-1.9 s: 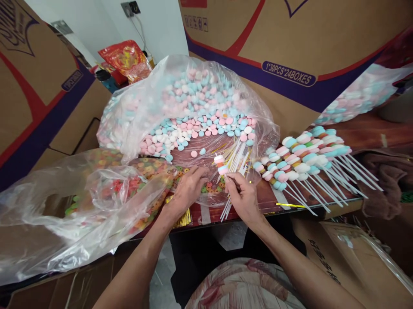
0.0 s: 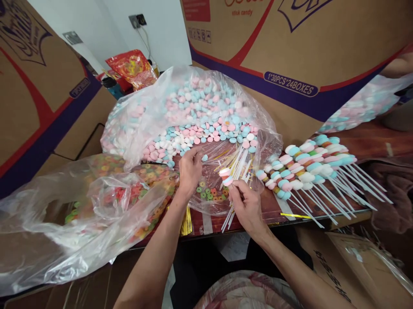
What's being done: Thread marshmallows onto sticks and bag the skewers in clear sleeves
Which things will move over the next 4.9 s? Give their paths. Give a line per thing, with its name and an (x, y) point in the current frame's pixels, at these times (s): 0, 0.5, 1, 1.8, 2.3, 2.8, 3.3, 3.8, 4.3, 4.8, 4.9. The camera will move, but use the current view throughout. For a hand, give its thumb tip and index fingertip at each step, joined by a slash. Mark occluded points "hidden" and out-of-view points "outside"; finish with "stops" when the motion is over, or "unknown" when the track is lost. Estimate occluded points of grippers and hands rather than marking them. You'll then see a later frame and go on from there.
marshmallow skewer: (227, 179) (224, 181) (225, 181) (225, 180) (225, 180) (219, 183) (217, 186) (222, 184) (222, 185) (221, 182) (230, 181)
blue and white marshmallow: (205, 158) (192, 154) (196, 160) (204, 169) (204, 167) (205, 166) (204, 167) (214, 168) (217, 172) (214, 168) (220, 170)
pink marshmallow: (196, 161) (195, 161) (200, 166) (210, 176) hidden hidden hidden hidden hidden hidden hidden
left hand: (204, 153)/(206, 152) (192, 155)/(196, 148) (196, 161)/(201, 157) (205, 170)/(209, 165) (215, 179)/(220, 176) (207, 167)/(205, 163) (207, 169)/(206, 162) (213, 171)/(216, 165) (216, 174)/(218, 169) (213, 168)/(210, 164) (214, 169)/(211, 166)
right hand: (232, 186)/(230, 195) (229, 186)/(226, 194) (230, 187)/(226, 194) (230, 188)/(227, 194) (230, 187)/(227, 195) (225, 190)/(223, 197) (223, 192)/(222, 200) (227, 191)/(227, 200) (228, 190)/(228, 199) (229, 196)/(222, 197) (243, 195)/(235, 197)

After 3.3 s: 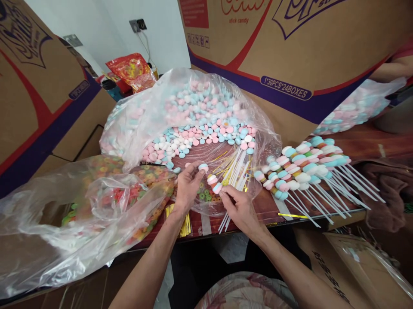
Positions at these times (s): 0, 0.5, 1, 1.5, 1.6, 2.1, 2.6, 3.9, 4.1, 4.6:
marshmallow skewer: (216, 186) (221, 185) (221, 185) (219, 182) (228, 182) (334, 151) hidden hidden hidden hidden
white skewer stick: hidden hidden hidden hidden hidden hidden hidden (241, 182) (240, 180) (229, 180)
blue and white marshmallow: (203, 167) (213, 168) (217, 172) (214, 168) (220, 170) hidden hidden hidden hidden hidden
left hand: (206, 169)/(205, 163) (212, 171)/(215, 165) (215, 174)/(217, 169) (212, 169)/(209, 165) (213, 170)/(210, 167) (187, 167)/(190, 163) (189, 164)/(190, 163) (229, 141)/(230, 142) (230, 143)/(229, 138) (223, 166)/(219, 163)
right hand: (222, 192)/(220, 201) (226, 191)/(226, 200) (227, 190)/(227, 199) (228, 196)/(220, 197) (242, 195)/(233, 197) (339, 160)/(342, 155) (238, 173)/(235, 170) (243, 188)/(235, 183) (244, 189)/(235, 183) (236, 190)/(227, 183)

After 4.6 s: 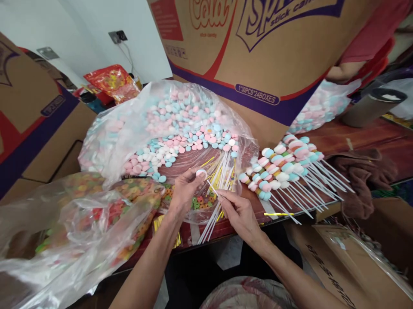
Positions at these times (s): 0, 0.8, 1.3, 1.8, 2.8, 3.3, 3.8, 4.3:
white skewer stick: (213, 188) (202, 195) (205, 189) (205, 195) (194, 201) (197, 199) (196, 201) (195, 192)
pink and blue marshmallow: (201, 174) (196, 184) (200, 185) (201, 192) (190, 197) (191, 193) (190, 196) (192, 189)
orange gummy ring: hidden hidden hidden hidden (178, 189) (185, 186) (185, 192) (187, 185)
left hand: (206, 174)/(203, 171) (196, 184)/(198, 178) (166, 181)/(173, 172) (172, 188)/(177, 189) (178, 188)/(179, 186) (185, 189)/(182, 180) (182, 188)/(182, 183) (179, 186)/(179, 180)
right hand: (219, 197)/(211, 191) (205, 199)/(210, 210) (204, 191)/(208, 203) (206, 200)/(204, 203) (200, 207)/(189, 201) (201, 203)/(200, 210) (200, 204)/(203, 216) (196, 192)/(199, 204)

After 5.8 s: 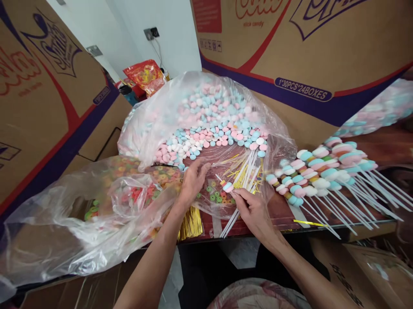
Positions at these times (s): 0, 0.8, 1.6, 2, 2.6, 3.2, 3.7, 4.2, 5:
white skewer stick: (231, 191) (232, 190) (232, 189) (232, 188) (232, 188) (234, 188) (235, 189) (241, 189) (240, 188)
pink and blue marshmallow: (228, 187) (229, 186) (229, 185) (228, 185) (228, 185) (230, 183) (231, 185) (238, 185) (236, 185)
white and blue marshmallow: hidden hidden hidden hidden hidden (216, 166) (220, 168) (235, 179) (230, 176)
left hand: (206, 165)/(207, 160) (209, 163)/(210, 162) (214, 154)/(216, 150) (210, 154)/(216, 151) (214, 157)/(219, 154) (221, 166)/(218, 162) (220, 172)/(222, 166) (233, 179)/(238, 174) (215, 170)/(214, 164)
right hand: (235, 193)/(229, 197) (235, 192)/(230, 198) (235, 191)/(230, 198) (235, 191)/(231, 198) (235, 190)/(230, 198) (237, 190)/(231, 194) (237, 191)/(234, 199) (242, 190)/(244, 202) (241, 189)/(238, 197)

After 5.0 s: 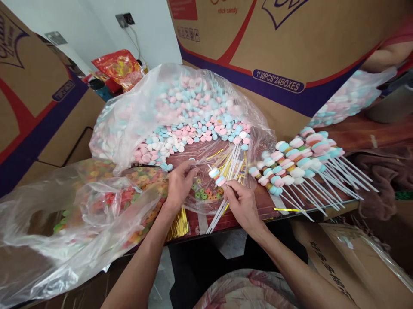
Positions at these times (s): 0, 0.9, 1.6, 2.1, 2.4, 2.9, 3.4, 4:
white skewer stick: (224, 185) (218, 187) (216, 191) (222, 188) stops
pink and blue marshmallow: (220, 181) (214, 184) (213, 187) (219, 185) stops
white and blue marshmallow: (214, 173) (206, 177) (204, 182) (213, 179) (213, 178) (210, 180) stops
left hand: (199, 168)/(198, 162) (200, 171)/(199, 164) (201, 176)/(199, 171) (199, 162)/(199, 162) (188, 162)/(192, 157) (185, 142)/(193, 137) (188, 150)/(193, 143) (192, 183)/(200, 182)
right hand: (225, 185)/(223, 193) (220, 189)/(215, 192) (218, 192)/(216, 198) (224, 189)/(222, 195) (224, 189)/(221, 193) (222, 189)/(219, 194) stops

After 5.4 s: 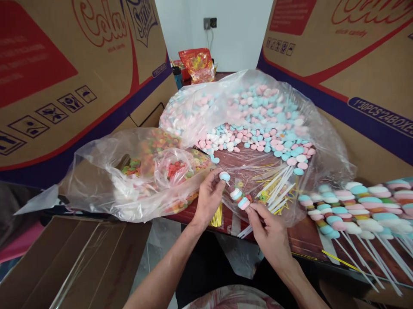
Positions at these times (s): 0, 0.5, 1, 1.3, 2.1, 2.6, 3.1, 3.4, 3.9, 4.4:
white skewer stick: (247, 207) (245, 206) (242, 206) (243, 203) (237, 199) (242, 197) (379, 209) outside hidden hidden
pink and blue marshmallow: (244, 203) (242, 202) (240, 202) (240, 201) (235, 196) (240, 193) (374, 205) (412, 212) hidden hidden
white and blue marshmallow: (236, 194) (235, 193) (233, 193) (234, 192) (231, 188) (235, 185) hidden hidden hidden hidden
pastel striped marshmallow: (225, 176) (224, 177) (227, 181) (229, 183) (227, 179) (232, 177) (355, 174) hidden hidden hidden
left hand: (227, 180)/(226, 172) (226, 181)/(226, 174) (224, 185)/(231, 177) (226, 186)/(233, 178) (226, 182)/(226, 171) (230, 182)/(231, 174) (240, 178)/(239, 168) (229, 172)/(232, 166) (228, 161)/(230, 162) (236, 158)/(239, 158)
right hand: (250, 210)/(245, 213) (247, 208)/(244, 216) (242, 205)/(243, 217) (242, 203)/(244, 216) (239, 201)/(237, 213) (247, 200)/(238, 206) (386, 221)/(369, 213) outside (268, 206)/(271, 204) (287, 204)/(289, 191)

